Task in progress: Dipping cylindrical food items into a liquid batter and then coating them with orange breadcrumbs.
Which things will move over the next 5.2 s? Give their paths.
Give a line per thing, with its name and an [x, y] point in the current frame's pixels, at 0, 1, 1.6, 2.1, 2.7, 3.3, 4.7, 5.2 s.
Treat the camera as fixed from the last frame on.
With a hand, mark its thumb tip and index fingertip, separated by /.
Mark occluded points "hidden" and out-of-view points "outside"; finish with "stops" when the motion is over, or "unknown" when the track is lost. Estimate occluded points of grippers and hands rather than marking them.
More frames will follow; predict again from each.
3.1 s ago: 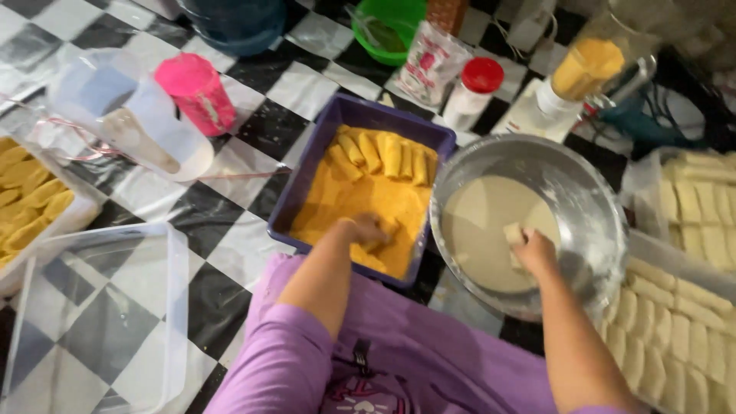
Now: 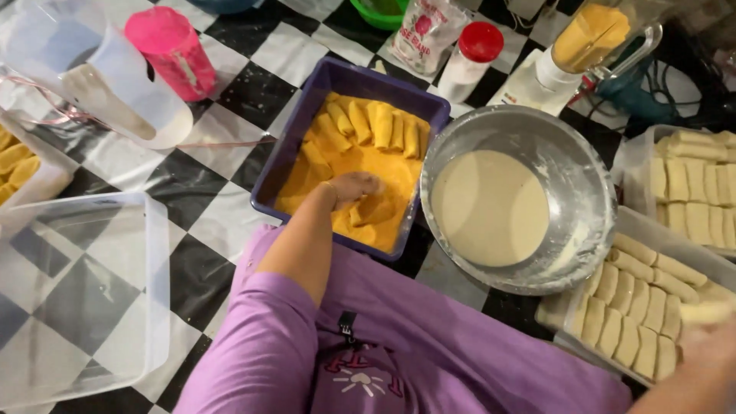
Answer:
cylindrical pastry roll: [366, 209] [367, 183] [323, 167] stops
cylindrical pastry roll: [704, 312] [526, 225] [422, 222] [385, 209] [388, 208] [363, 137] hidden hidden
cylindrical pastry roll: hidden hidden hidden hidden [684, 306] [499, 220] [372, 197] [395, 191]
left hand: [377, 185]/[380, 186] [379, 190]/[376, 191] [393, 189]/[386, 210] [389, 186]/[367, 187] [385, 225]/[382, 211] [372, 161]/[365, 141] [368, 191]/[373, 197] [390, 217]/[382, 207]
right hand: [702, 323]/[718, 312] [541, 204]/[522, 211] [436, 218]/[431, 208] [681, 328]/[682, 330] [692, 301]/[690, 300] [496, 222]/[507, 213] [629, 289]/[641, 291] unknown

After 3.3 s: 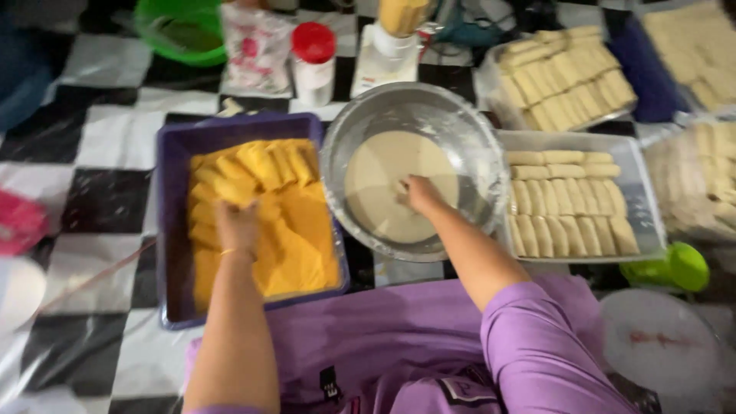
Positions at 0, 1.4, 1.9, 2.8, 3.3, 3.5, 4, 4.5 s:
cylindrical pastry roll: [403, 191] [283, 234] [301, 216] [307, 245] [270, 192] [224, 150] stops
cylindrical pastry roll: hidden hidden hidden [411, 189] [421, 176] [413, 157] [317, 232] [287, 234]
left hand: [256, 209]/[238, 194] [273, 234]/[280, 237] [307, 247]/[296, 240] [309, 246]/[301, 252] [265, 212]/[262, 218] [320, 248]/[295, 234] [316, 257]/[320, 235] [272, 242]/[278, 245]
right hand: [399, 196]/[404, 183] [521, 192]/[530, 187] unknown

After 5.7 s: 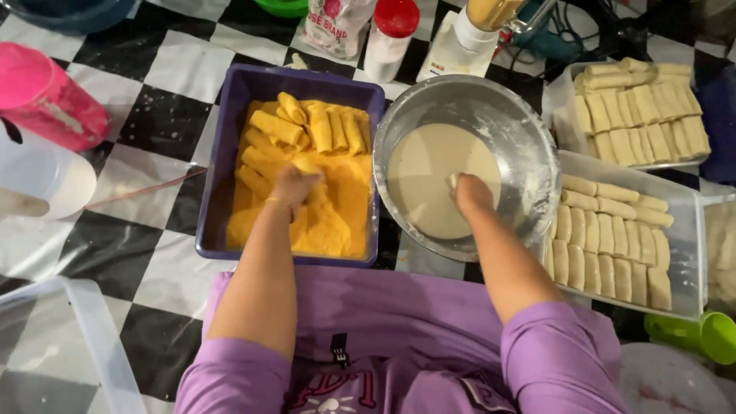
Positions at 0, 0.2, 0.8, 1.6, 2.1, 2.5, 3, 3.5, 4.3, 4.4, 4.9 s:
cylindrical pastry roll: [306, 170] [269, 141] [255, 148] stops
cylindrical pastry roll: [454, 185] [450, 187] [451, 194] [325, 204] [336, 195] [340, 192] [341, 192] [361, 122] stops
cylindrical pastry roll: hidden hidden hidden hidden [589, 252] [460, 189] [454, 187] [427, 168] [329, 207] [329, 207] [347, 204]
cylindrical pastry roll: hidden hidden hidden hidden hidden hidden hidden hidden hidden [547, 268] [555, 205]
left hand: [323, 186]/[309, 172] [276, 144]/[237, 142] [330, 211]/[321, 195] [338, 190]/[314, 185] [343, 209]/[326, 193] [335, 211]/[338, 188] [345, 169]/[338, 180] [337, 207]/[316, 196] [312, 186]/[299, 195] [317, 183]/[307, 194] [341, 221]/[343, 198]
right hand: [456, 189]/[460, 188] [452, 181]/[451, 183] [446, 167]/[440, 179] [572, 241]/[578, 242] [592, 245]/[606, 255] [456, 192]/[464, 182] [445, 170]/[448, 179] [416, 180]/[435, 148] [549, 254]/[557, 253] [549, 264]/[557, 264] [563, 204]/[565, 192]

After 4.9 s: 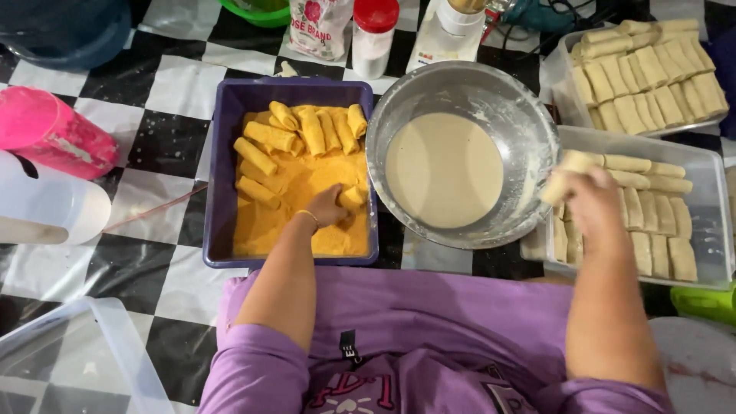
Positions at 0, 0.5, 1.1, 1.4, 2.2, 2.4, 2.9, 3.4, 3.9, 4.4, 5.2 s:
cylindrical pastry roll: [351, 198] [336, 164] [335, 124] stops
cylindrical pastry roll: [566, 177] [452, 179] [443, 169] [389, 171] [328, 200] [342, 195] [341, 192] [293, 125] [284, 157] stops
cylindrical pastry roll: hidden hidden hidden hidden hidden [561, 243] [549, 168] [454, 165] [450, 162] [377, 189] [330, 203]
left hand: [346, 216]/[346, 193] [336, 174]/[333, 162] [334, 187]/[314, 183] [341, 190]/[335, 197] [316, 175]/[308, 183] [330, 170]/[334, 166] [336, 211]/[336, 187] [294, 134]/[272, 125] [353, 184]/[347, 176] [338, 228]/[338, 211] [306, 190]/[301, 200]
right hand: [571, 176]/[573, 162] [451, 180]/[453, 171] [426, 160]/[425, 165] [388, 188]/[387, 158] [552, 233]/[559, 231] [558, 242]/[561, 236] [535, 172]/[541, 163] [448, 167]/[456, 152] [439, 151]/[436, 152] [387, 198]/[377, 175] [583, 179]/[582, 169]

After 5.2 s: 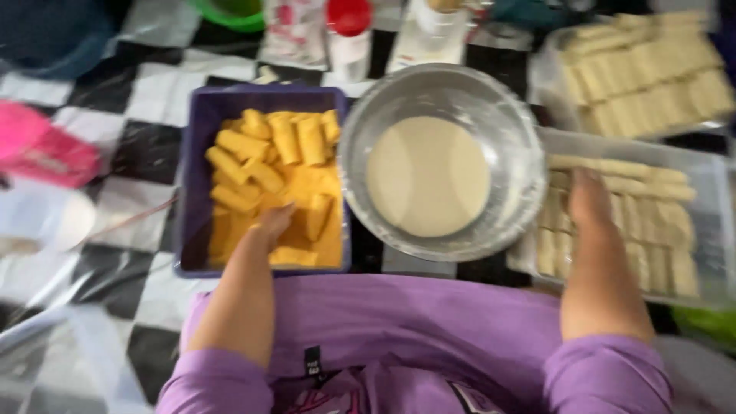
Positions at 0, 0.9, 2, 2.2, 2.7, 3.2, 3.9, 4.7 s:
cylindrical pastry roll: [317, 216] [319, 204] [270, 149] stops
cylindrical pastry roll: hidden [466, 166] [405, 175] [333, 206] [310, 199] [316, 220] [306, 215] [220, 184]
cylindrical pastry roll: hidden hidden hidden hidden hidden hidden [454, 164] [427, 162]
left hand: [291, 205]/[289, 213] [319, 223]/[319, 195] [321, 221]/[306, 213] [325, 206]/[314, 214] [329, 208]/[304, 192] [302, 206]/[308, 202] [309, 218]/[311, 207] [329, 212]/[317, 187]
right hand: [578, 184]/[577, 174] [465, 166]/[470, 160] [398, 152]/[401, 145] [352, 208]/[337, 190] [563, 130]/[564, 123] [576, 185]/[583, 168] [445, 168]/[452, 153] [407, 166]/[408, 162]

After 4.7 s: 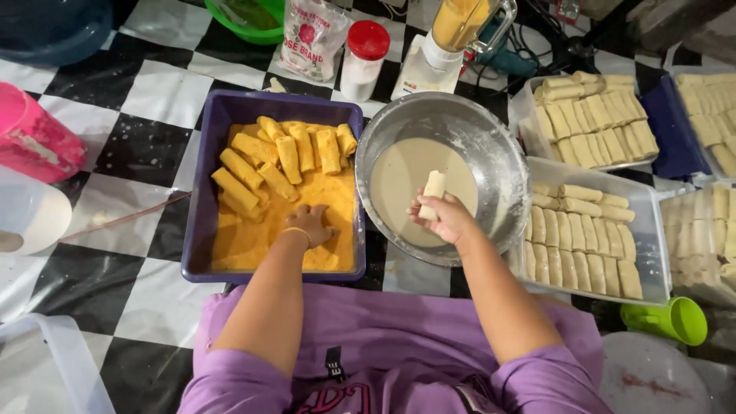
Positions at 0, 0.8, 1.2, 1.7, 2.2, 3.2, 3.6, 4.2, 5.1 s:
cylindrical pastry roll: [432, 194] [329, 235] [313, 241] [322, 243] [329, 234] [250, 170] stops
cylindrical pastry roll: hidden hidden hidden [596, 233] [483, 196] [432, 206] [345, 232] [311, 239] [332, 230]
left hand: [336, 233]/[324, 208] [350, 259]/[330, 240] [301, 224]/[291, 241] [331, 246]/[312, 247] [334, 234]/[330, 223] [330, 228]/[322, 214] [321, 205]/[322, 216] [303, 223]/[287, 231] [327, 246]/[324, 239]
right hand: [421, 196]/[420, 193] [470, 176]/[473, 169] [588, 239]/[585, 233] [596, 242]/[609, 227] [484, 197]/[491, 188] [433, 178]/[420, 191] [359, 222]/[354, 212] [573, 217]/[579, 205] [547, 184]/[545, 177]

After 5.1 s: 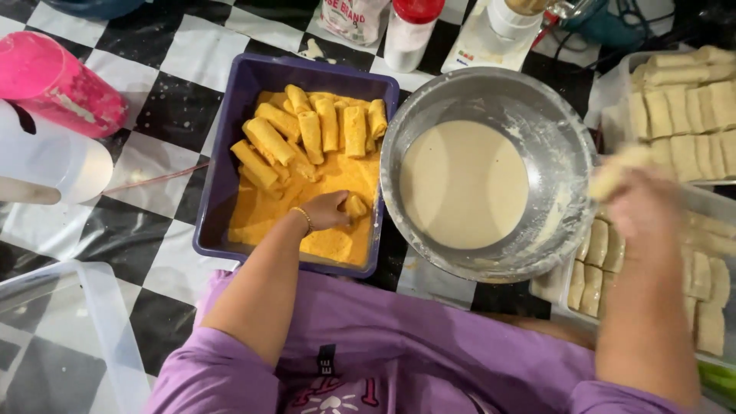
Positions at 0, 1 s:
cylindrical pastry roll: [353, 207] [273, 118]
cylindrical pastry roll: [618, 171] [466, 177]
left hand: [347, 223]/[344, 215] [306, 167]/[291, 149]
right hand: [620, 173]/[619, 164] [457, 178]/[458, 169]

